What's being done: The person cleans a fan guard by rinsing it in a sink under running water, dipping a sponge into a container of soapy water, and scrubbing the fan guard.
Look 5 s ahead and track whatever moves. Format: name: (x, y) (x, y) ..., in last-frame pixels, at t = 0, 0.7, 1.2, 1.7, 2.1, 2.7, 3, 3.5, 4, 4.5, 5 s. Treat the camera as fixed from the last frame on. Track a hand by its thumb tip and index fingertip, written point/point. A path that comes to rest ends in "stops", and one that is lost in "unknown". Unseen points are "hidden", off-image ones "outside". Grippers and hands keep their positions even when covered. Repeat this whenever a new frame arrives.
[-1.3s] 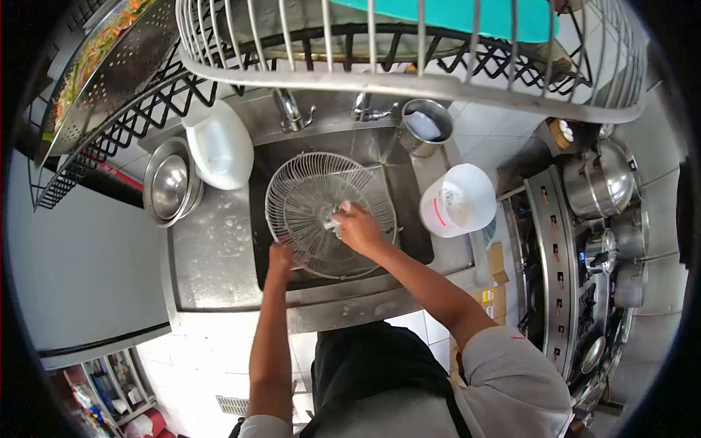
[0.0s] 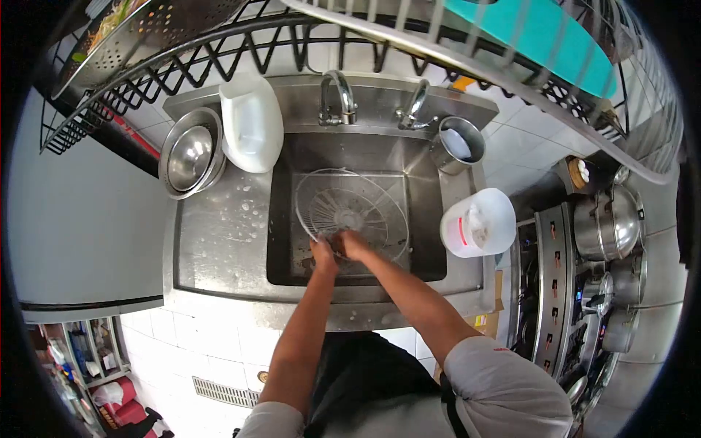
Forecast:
round white wire fan guard: (350, 217) (347, 217) (336, 224) (333, 213) (343, 211) (351, 215) (353, 212) (328, 213) (345, 210) (350, 216) (347, 210)
small soapy sponge: (337, 245) (326, 240) (324, 251) (320, 249) (322, 235) (340, 238) (347, 228) (328, 250) (332, 225) (316, 252) (340, 229)
left hand: (320, 231)/(321, 233) (308, 235)/(309, 239) (306, 240)/(299, 239) (306, 230)/(299, 229) (294, 233)/(297, 231) (299, 227)/(303, 228) (300, 226)/(302, 228) (306, 215)/(307, 215) (303, 238)/(300, 227) (299, 239)/(300, 233) (296, 232)/(300, 229)
right hand: (336, 242)/(331, 236) (325, 243)/(322, 234) (326, 252)/(320, 247) (315, 252)/(307, 248) (320, 243)/(315, 238) (336, 250)/(333, 243) (350, 240)/(341, 229) (332, 257)/(323, 252) (331, 237)/(328, 232) (323, 258)/(314, 248) (340, 239)/(335, 229)

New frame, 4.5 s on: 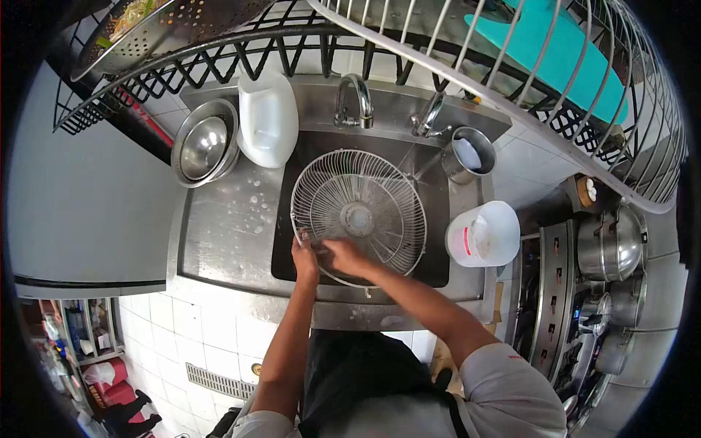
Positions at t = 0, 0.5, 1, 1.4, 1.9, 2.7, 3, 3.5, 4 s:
small soapy sponge: (322, 251) (348, 230) (324, 256) (320, 251) (340, 244) (429, 229) (485, 228) (415, 232) (346, 234)
left hand: (306, 236)/(307, 230) (304, 229)/(308, 226) (301, 223)/(306, 223) (302, 222)/(308, 222) (299, 216)/(310, 217) (313, 229)/(308, 216) (310, 227)/(311, 220) (318, 232)/(324, 228) (303, 228)/(319, 223)
right hand: (329, 257)/(321, 247) (346, 240)/(342, 230) (326, 259)/(320, 249) (320, 257)/(316, 248) (345, 255)/(337, 246) (432, 239)/(431, 224) (485, 234)/(486, 228) (508, 220)/(500, 204) (346, 247)/(340, 238)

